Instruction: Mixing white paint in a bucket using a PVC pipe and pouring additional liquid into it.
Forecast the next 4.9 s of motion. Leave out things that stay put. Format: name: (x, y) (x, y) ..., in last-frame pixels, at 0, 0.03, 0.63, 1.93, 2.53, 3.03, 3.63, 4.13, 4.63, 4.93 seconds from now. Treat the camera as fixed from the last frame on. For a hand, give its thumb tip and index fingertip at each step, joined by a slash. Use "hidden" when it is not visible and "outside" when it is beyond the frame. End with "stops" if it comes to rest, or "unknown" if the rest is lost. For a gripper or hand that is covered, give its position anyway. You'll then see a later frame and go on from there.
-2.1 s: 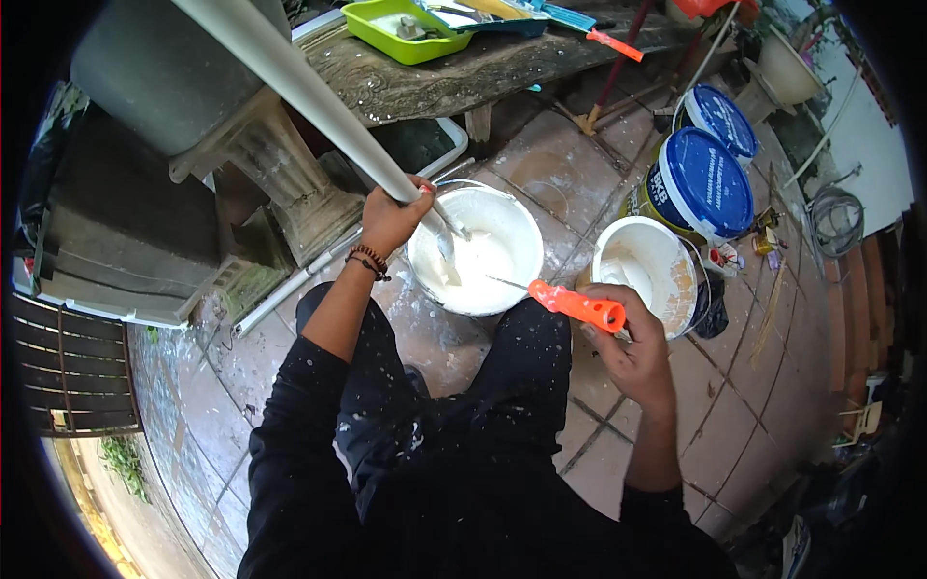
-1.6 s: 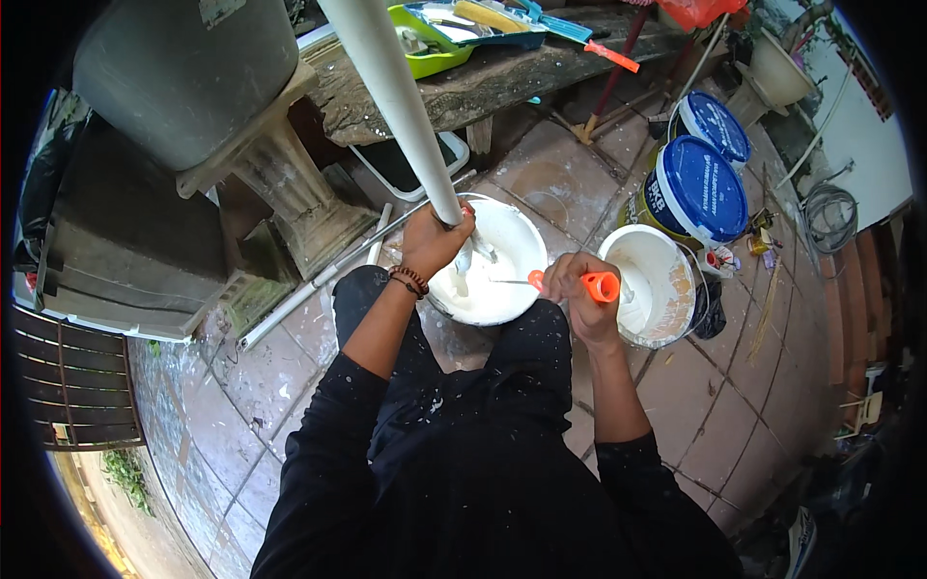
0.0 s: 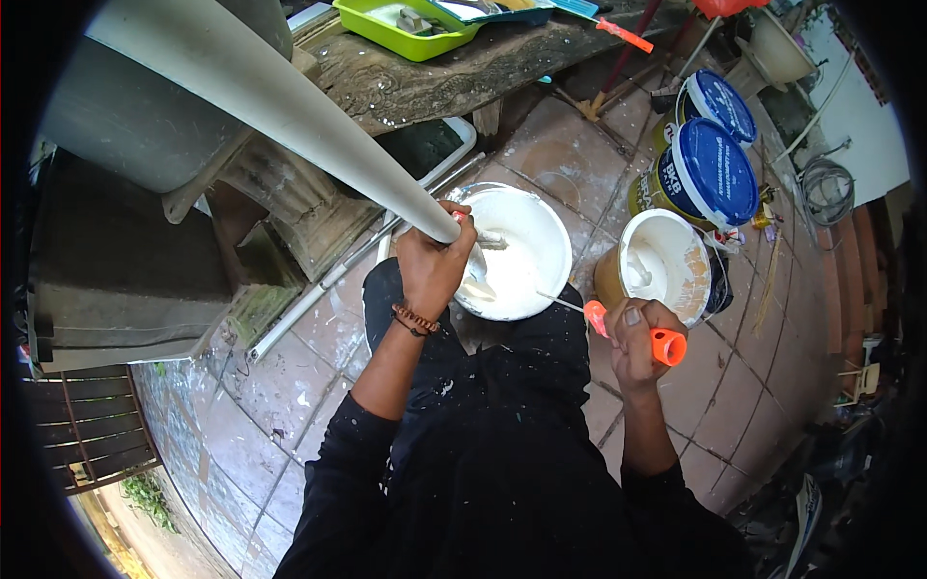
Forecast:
long PVC pipe with roller attached: (326, 138) (326, 139) (310, 174) (313, 207) (309, 240) (300, 271) (303, 284) (303, 274) (304, 259) (306, 254)
orange-handled paint roller: (591, 313) (593, 314) (584, 308) (579, 377) (581, 365) (615, 361) (587, 364) (605, 371) (589, 355) (604, 363)
left hand: (469, 221)/(466, 216) (469, 222)/(465, 217) (468, 235)/(464, 229) (475, 254)/(472, 247) (476, 262)/(471, 254) stops
right hand: (630, 306)/(634, 337) (632, 309)/(636, 339) (618, 309)/(619, 331) (605, 476)/(588, 418) (595, 406)/(598, 366) (639, 404)/(638, 363) (612, 403)/(609, 365) (629, 415)/(629, 376) (611, 400)/(612, 361) (626, 410)/(628, 371)

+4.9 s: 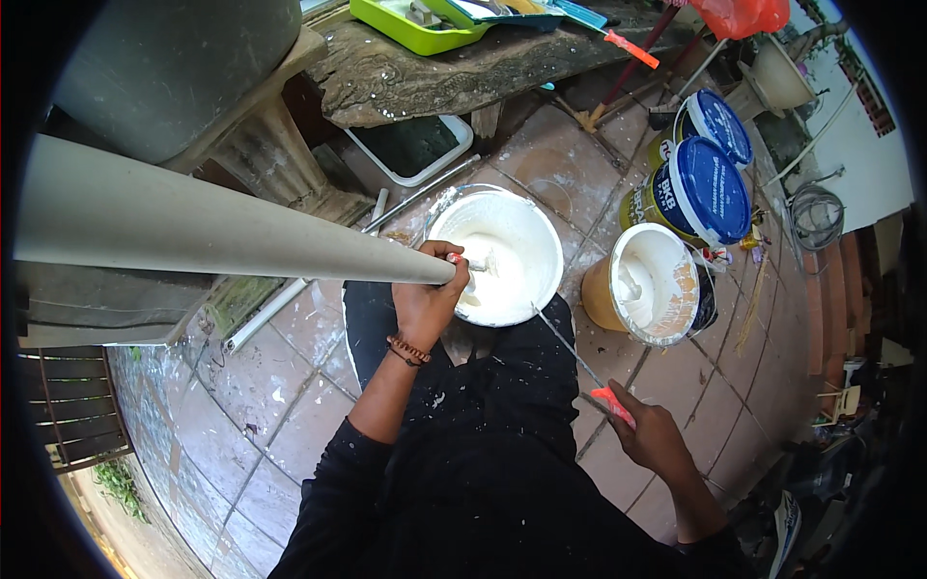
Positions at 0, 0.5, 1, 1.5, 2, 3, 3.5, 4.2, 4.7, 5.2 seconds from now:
long PVC pipe with roller attached: (293, 242) (294, 239) (298, 225) (305, 206) (314, 183) (307, 200) (322, 168) (324, 165) (325, 181) (348, 146)
orange-handled paint roller: (591, 373) (578, 368) (604, 361) (576, 367) (583, 332) (593, 341) (585, 331) (612, 325) (586, 342) (586, 339)
left hand: (465, 263)/(458, 253) (465, 261)/(458, 251) (466, 258)/(459, 249) (467, 257)/(461, 248) (468, 252)/(461, 244) (466, 252)/(458, 244) (468, 246)/(463, 239) (469, 247)/(463, 239) (470, 246)/(463, 240) (475, 240)/(469, 233)
right hand: (612, 421)/(615, 382) (601, 409)/(598, 371) (624, 403)/(623, 365) (603, 410)/(599, 382) (611, 365)/(610, 342) (618, 371)/(623, 357) (610, 363)/(614, 342) (650, 355)/(654, 334) (609, 375)/(614, 356) (605, 373)/(610, 350)

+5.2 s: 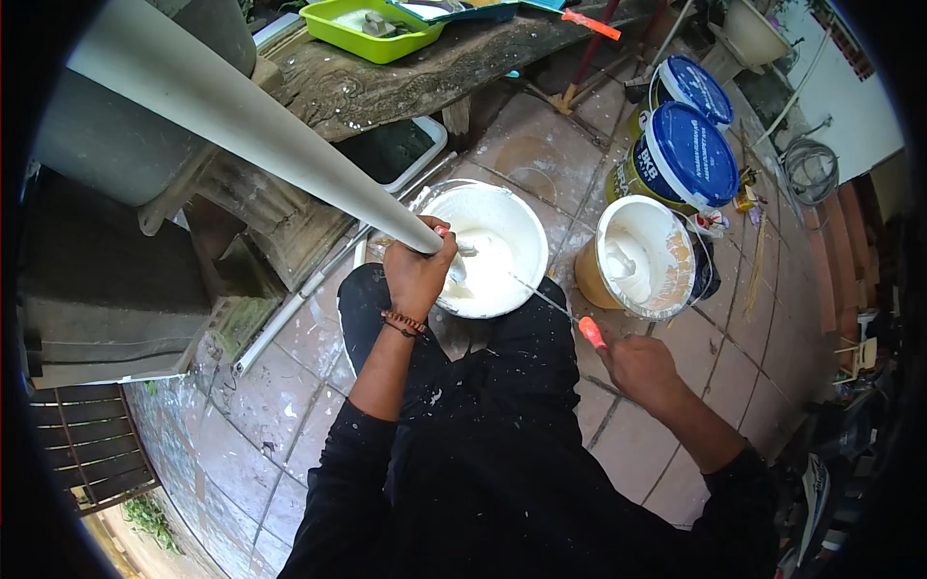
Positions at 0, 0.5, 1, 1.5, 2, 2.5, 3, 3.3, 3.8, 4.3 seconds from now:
long PVC pipe with roller attached: (314, 164) (312, 170) (320, 158) (325, 153) (293, 187) (289, 214) (290, 213) (289, 213) (284, 217) (280, 173)
orange-handled paint roller: (577, 320) (617, 317) (591, 306) (583, 318) (576, 318) (582, 331) (609, 333) (597, 357) (593, 348) (588, 342)
left hand: (449, 236)/(443, 230) (448, 237)/(442, 230) (450, 236)/(444, 231) (448, 233)/(441, 228) (443, 240)/(436, 233) (446, 248)/(441, 242) (445, 247)/(439, 242) (444, 246)/(438, 241) (443, 249)/(435, 242) (434, 222)/(426, 216)
right hand: (600, 353)/(604, 329) (659, 354)/(658, 322) (624, 334)/(625, 312) (608, 347)/(614, 332) (606, 351)/(621, 340) (609, 364)/(610, 330) (637, 373)/(638, 339) (627, 388)/(626, 355) (618, 384)/(620, 353) (614, 382)/(616, 349)

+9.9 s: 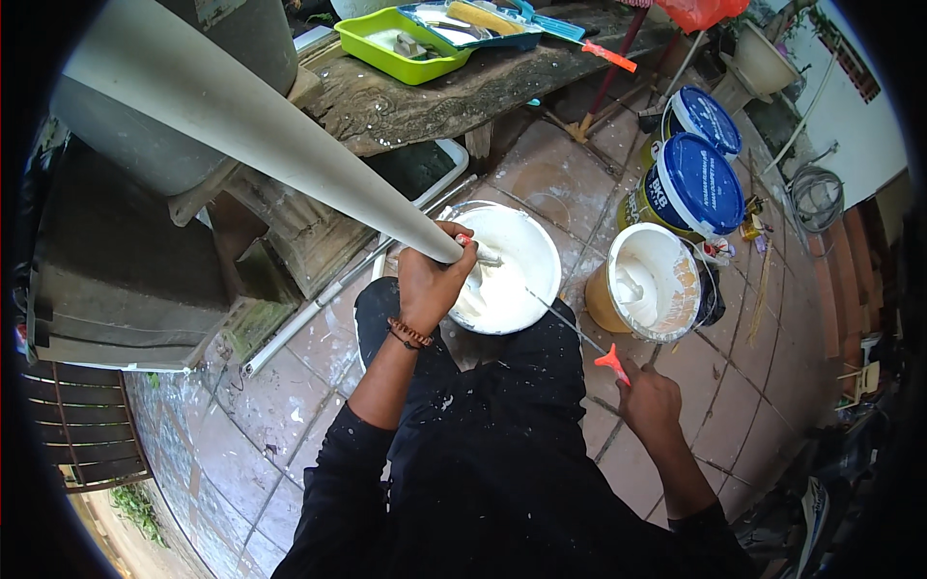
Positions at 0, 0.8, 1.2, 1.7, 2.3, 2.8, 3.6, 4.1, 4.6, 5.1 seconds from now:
long PVC pipe with roller attached: (323, 169) (315, 190) (316, 187) (322, 179) (328, 170) (329, 174) (327, 174) (322, 179) (326, 172) (329, 169)
orange-handled paint roller: (598, 349) (598, 358) (613, 352) (585, 368) (589, 366) (599, 341) (588, 365) (577, 360) (613, 351) (617, 343)
right hand: (621, 387)/(622, 355) (625, 396)/(624, 363) (642, 386)/(641, 353) (614, 403)/(613, 372) (616, 399)/(613, 367) (634, 370)/(622, 346) (616, 402)/(614, 369) (601, 394)/(604, 365) (646, 384)/(641, 352) (646, 378)/(643, 342)

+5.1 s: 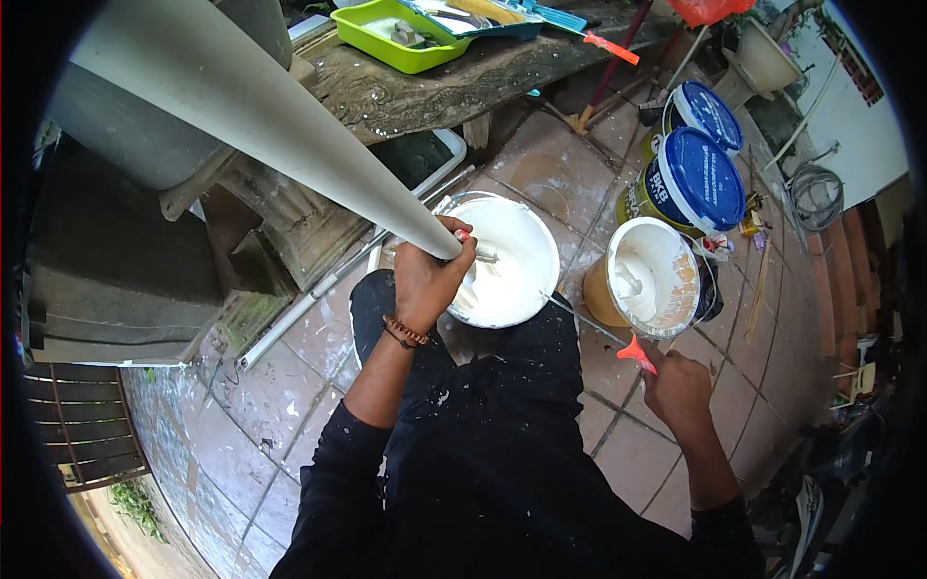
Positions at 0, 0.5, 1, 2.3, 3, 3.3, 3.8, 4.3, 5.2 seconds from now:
orange-handled paint roller: (617, 340) (590, 344) (597, 338) (578, 326) (604, 313) (586, 334) (572, 332) (604, 321) (571, 333)
right hand: (645, 376)/(644, 340) (614, 379)/(619, 347) (629, 378)/(637, 354) (611, 363)/(611, 336) (647, 342)/(648, 322) (620, 370)/(625, 354) (600, 367)/(605, 344) (645, 350)/(645, 330) (596, 368)/(600, 348)

